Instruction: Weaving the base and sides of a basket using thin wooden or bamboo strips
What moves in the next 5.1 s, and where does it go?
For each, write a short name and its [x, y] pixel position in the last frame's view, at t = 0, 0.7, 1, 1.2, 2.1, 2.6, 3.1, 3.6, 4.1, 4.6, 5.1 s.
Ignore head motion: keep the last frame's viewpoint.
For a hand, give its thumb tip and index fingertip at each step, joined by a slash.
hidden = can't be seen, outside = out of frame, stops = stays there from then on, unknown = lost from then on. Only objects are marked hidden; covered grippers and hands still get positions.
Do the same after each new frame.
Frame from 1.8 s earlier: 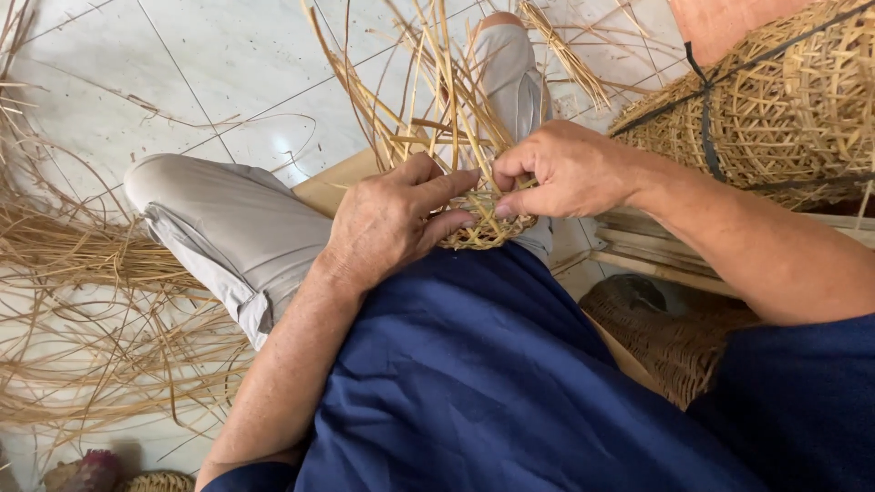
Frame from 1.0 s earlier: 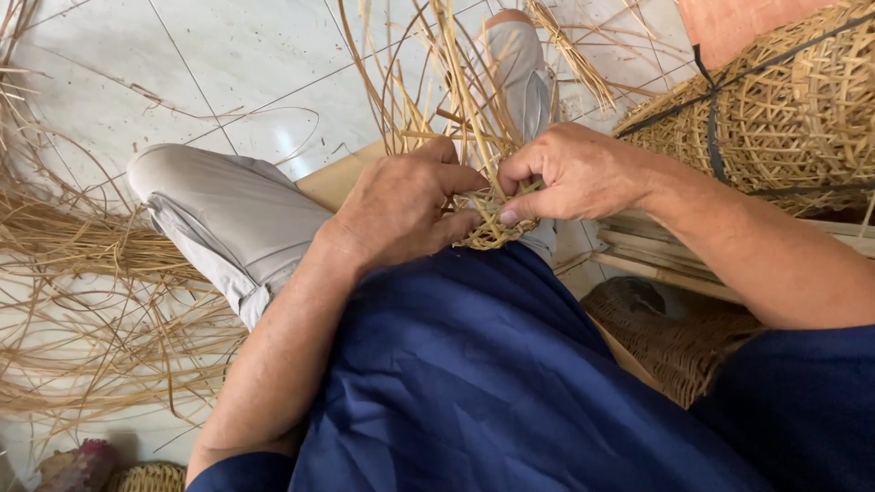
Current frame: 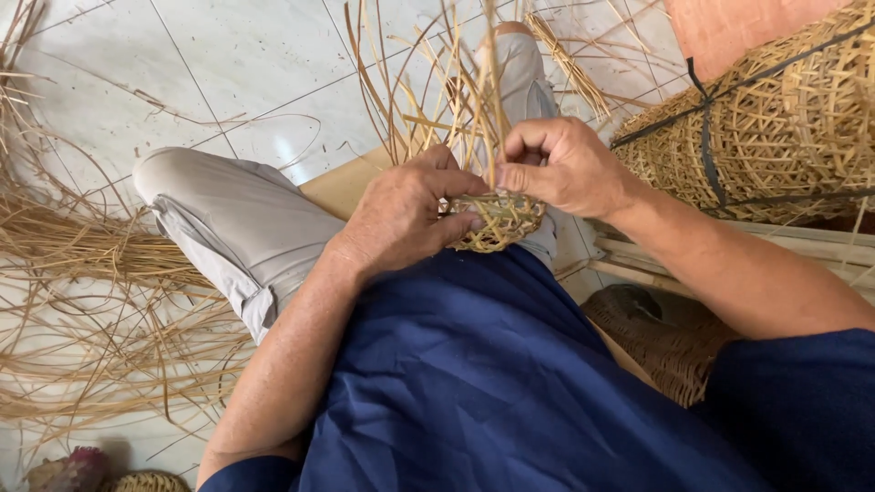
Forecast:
small partly woven bamboo basket: [485, 205] [484, 202] [479, 205] [479, 204] [475, 203] [472, 202] [473, 201] [472, 202] [471, 199] [467, 200] [466, 192]
left hand: [477, 221]/[488, 193] [473, 220]/[485, 184] [471, 224]/[479, 189] [473, 225]/[476, 179] [472, 230]/[462, 164] [471, 226]/[457, 163] [470, 229]/[456, 169] [471, 227]/[450, 167] [471, 226]/[449, 166] [460, 232]/[450, 169] [418, 259]/[386, 258]
right hand: [490, 183]/[499, 179] [605, 150]/[595, 176] [512, 174]/[506, 184] [524, 167]/[525, 182] [509, 190]/[499, 206] [505, 205]/[479, 207] [498, 205]/[482, 203] [519, 213]/[491, 206] [509, 208]/[486, 204] [480, 207]/[486, 219] [483, 204]/[498, 210]

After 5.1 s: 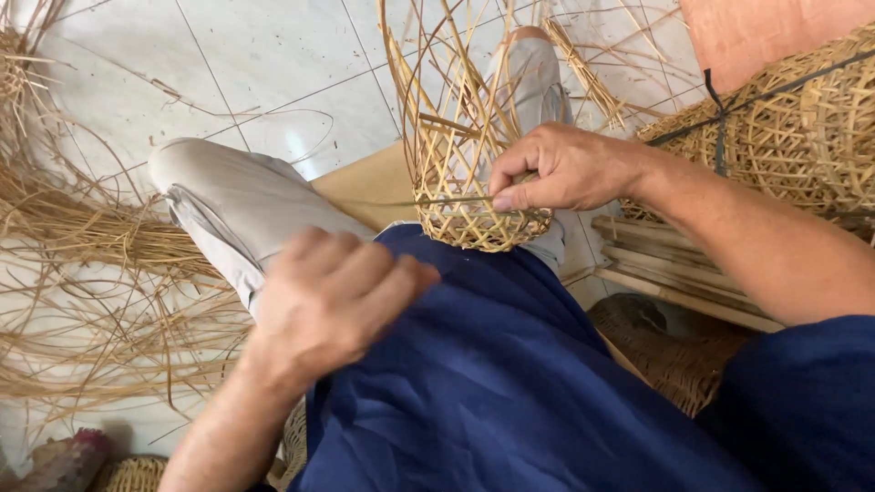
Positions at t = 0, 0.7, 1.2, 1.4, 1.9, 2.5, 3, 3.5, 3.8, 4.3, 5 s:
small partly woven bamboo basket: [479, 195] [488, 202] [485, 209] [486, 206] [478, 208] [490, 206] [499, 204] stops
left hand: [429, 261]/[397, 258] [475, 181]/[455, 185] [454, 188]/[440, 182] [433, 193]/[405, 196] [358, 314]/[352, 303] [471, 213]/[477, 187] [484, 206]/[486, 198] [484, 210]/[483, 196] [478, 204]/[477, 192] [482, 179]/[500, 168] [485, 204]/[487, 186]
right hand: [495, 208]/[510, 215] [483, 213]/[495, 220] [473, 219]/[490, 228] [484, 220]/[499, 227] [486, 223]/[498, 232] [501, 215]/[510, 223] [515, 208]/[519, 227] [512, 212]/[501, 216] [500, 211]/[492, 195] [498, 212]/[495, 213] [496, 203]/[496, 211]

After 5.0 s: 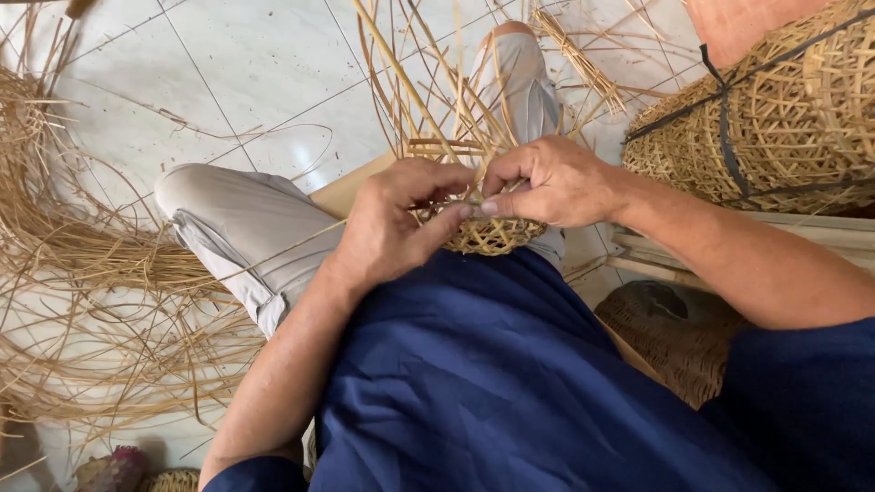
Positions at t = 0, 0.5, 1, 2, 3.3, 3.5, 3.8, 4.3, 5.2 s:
small partly woven bamboo basket: [481, 202] [481, 206] [482, 202] [486, 194] [470, 120] [468, 119] [469, 119] [418, 158] [398, 161]
left hand: [468, 206]/[469, 189] [469, 208]/[481, 188] [459, 205]/[476, 185] [482, 223]/[475, 178] [448, 262]/[465, 236] [438, 271]/[455, 250] [364, 260]/[371, 235] [335, 134]/[343, 93] [305, 148]/[321, 113]
right hand: [482, 204]/[482, 212] [490, 213]/[479, 215] [530, 186]/[501, 181] [523, 223]/[548, 169] [560, 123]/[522, 92] [552, 121]/[519, 83] [551, 104]/[549, 101] [462, 58]/[420, 58] [468, 159]/[454, 138]

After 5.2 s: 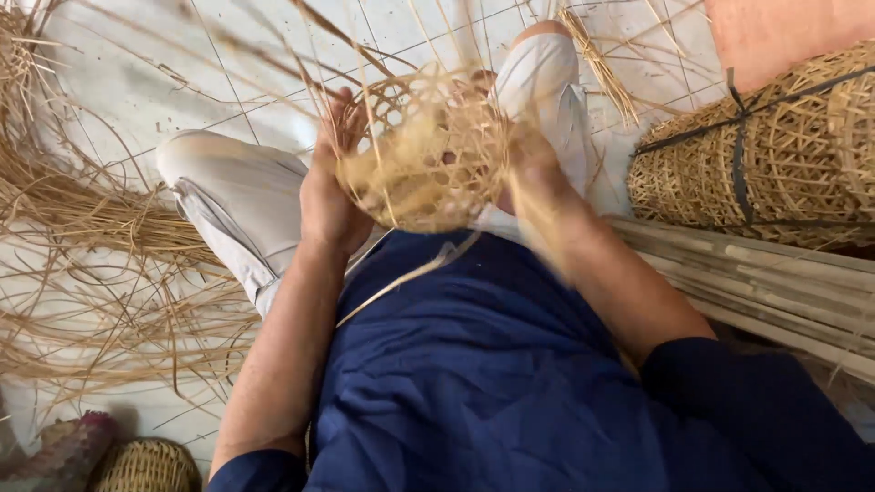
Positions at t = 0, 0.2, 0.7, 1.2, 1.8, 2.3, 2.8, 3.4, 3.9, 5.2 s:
small partly woven bamboo basket: [427, 153] [420, 140] [407, 149] [403, 139] [411, 169] [454, 184] [522, 178] [514, 191] [517, 197] [504, 198]
left hand: [332, 128]/[349, 92] [287, 116]/[353, 92] [311, 131]/[362, 129] [310, 137]/[337, 125] [322, 147]/[385, 149] [277, 160]/[272, 135] [499, 185]/[507, 161] [513, 197]/[518, 174] [517, 208]/[515, 180] [459, 204]/[451, 169]
right hand: [502, 160]/[487, 136] [492, 112]/[467, 129] [474, 119]/[434, 137] [478, 117]/[444, 123] [487, 161]/[467, 105] [517, 174]/[493, 138] [600, 180]/[599, 148] [536, 200]/[529, 163] [550, 204]/[530, 179] [535, 191]/[529, 197]

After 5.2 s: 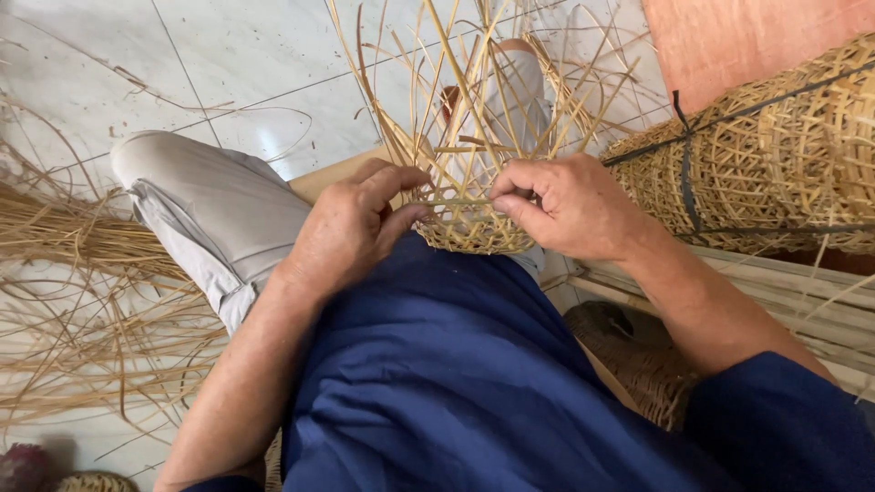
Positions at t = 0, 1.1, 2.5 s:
left hand: [431, 208]/[423, 173] [406, 214]/[412, 190] [464, 209]/[447, 196]

